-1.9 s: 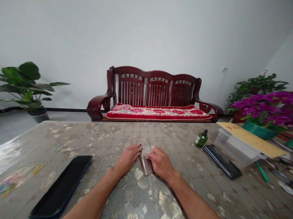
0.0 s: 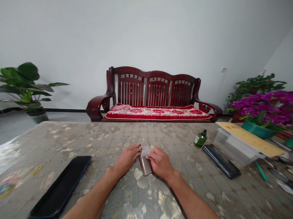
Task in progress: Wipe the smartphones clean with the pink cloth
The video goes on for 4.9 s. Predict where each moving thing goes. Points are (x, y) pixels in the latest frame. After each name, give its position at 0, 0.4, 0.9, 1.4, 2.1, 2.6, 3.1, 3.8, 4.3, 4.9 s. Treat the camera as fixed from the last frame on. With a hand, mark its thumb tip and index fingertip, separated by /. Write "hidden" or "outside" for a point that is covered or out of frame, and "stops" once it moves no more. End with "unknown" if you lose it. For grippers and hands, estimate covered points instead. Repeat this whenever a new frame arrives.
small pink cloth: (147, 156) (147, 157) (147, 160) (147, 164) hidden hidden hidden (155, 153) (155, 153) (153, 152)
left hand: (139, 153)/(143, 149) (139, 153)/(143, 149) (139, 153)/(142, 148) (140, 152)/(142, 150) (143, 149)/(148, 147) (141, 151)/(142, 147) (138, 166)/(139, 157) (142, 167)/(139, 158) stops
right hand: (151, 158)/(147, 160) (152, 158)/(147, 160) (151, 162)/(146, 163) (152, 164)/(147, 165) (148, 160)/(149, 162) (153, 159)/(150, 162) (152, 158)/(149, 160) (156, 153)/(153, 155) (155, 153)/(151, 152) (157, 153)/(153, 154)

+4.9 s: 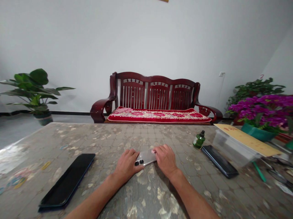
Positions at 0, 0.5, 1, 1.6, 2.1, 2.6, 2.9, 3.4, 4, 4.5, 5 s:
small pink cloth: (153, 151) (154, 154) (155, 150) (156, 150) (155, 149) (155, 148) (146, 150) (148, 152) (148, 154) (148, 156) (151, 153)
left hand: (142, 166)/(140, 157) (142, 166)/(140, 158) (142, 166)/(140, 157) (142, 165)/(141, 157) (142, 165)/(141, 157) (141, 164)/(141, 151) (141, 164)/(141, 151) (140, 164)/(140, 152) (140, 164)/(140, 153) (140, 164)/(140, 156) (141, 163)/(140, 156)
right hand: (157, 152)/(153, 154) (156, 158)/(151, 153) (157, 155)/(154, 156) (159, 155)/(153, 152) (157, 153)/(152, 151) (157, 151)/(152, 149) (148, 154)/(144, 152) (150, 156)/(145, 154) (152, 160)/(146, 157) (150, 162)/(145, 159) (153, 160)/(149, 158)

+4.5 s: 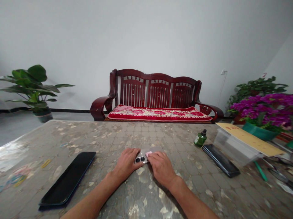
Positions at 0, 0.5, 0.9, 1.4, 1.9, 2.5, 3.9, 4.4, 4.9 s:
silver-pink smartphone: (146, 156) (146, 155) (147, 154) (147, 155) (147, 154) (147, 154) (143, 158) stops
small pink cloth: (149, 155) (152, 152) (159, 150) (154, 152) (159, 150) (158, 149) (150, 159) (144, 157) (141, 142)
left hand: (141, 162)/(141, 154) (141, 161)/(141, 155) (141, 161)/(140, 154) (141, 160)/(140, 154) (140, 160)/(141, 154) (140, 160)/(141, 154) (136, 151)/(138, 147) (138, 156)/(138, 147) (137, 156)/(139, 146)
right hand: (152, 160)/(146, 158) (155, 159)/(150, 156) (160, 155)/(155, 153) (157, 158)/(151, 154) (162, 155)/(156, 151) (161, 153)/(156, 151) (152, 163)/(149, 164) (147, 162)/(141, 159) (143, 144)/(139, 144)

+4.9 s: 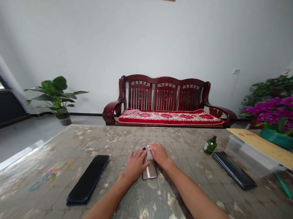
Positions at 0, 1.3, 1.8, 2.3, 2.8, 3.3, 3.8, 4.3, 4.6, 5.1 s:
silver-pink smartphone: (149, 163) (157, 167) stops
small pink cloth: (149, 147) (155, 154) (156, 154) (156, 152) (155, 150) (150, 152) (154, 152) (155, 151) (155, 154) (156, 157)
left hand: (146, 161)/(147, 151) (157, 184)/(156, 162) (156, 185)/(157, 162) stops
right hand: (151, 148)/(148, 149) (156, 156)/(154, 156) (156, 154)/(154, 156) (156, 152)/(154, 154) (156, 150)/(154, 153) (153, 153)/(151, 157) (157, 154)/(153, 156) (157, 151)/(153, 152) (158, 154)/(153, 157) (158, 157)/(153, 159)

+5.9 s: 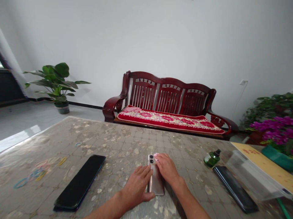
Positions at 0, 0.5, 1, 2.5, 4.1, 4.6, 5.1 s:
small pink cloth: (156, 158) (156, 157) (156, 157) (154, 165) (156, 167) (155, 165) (153, 166)
left hand: (154, 196)/(155, 173) (154, 197)/(155, 173) (154, 197)/(155, 173) (152, 191)/(154, 175) (155, 188)/(152, 186) unknown
right hand: (157, 160)/(152, 157) (157, 160)/(152, 157) (158, 160)/(152, 157) (157, 169)/(151, 166) (158, 170)/(152, 170) (157, 168)/(152, 169) (156, 168)/(150, 170)

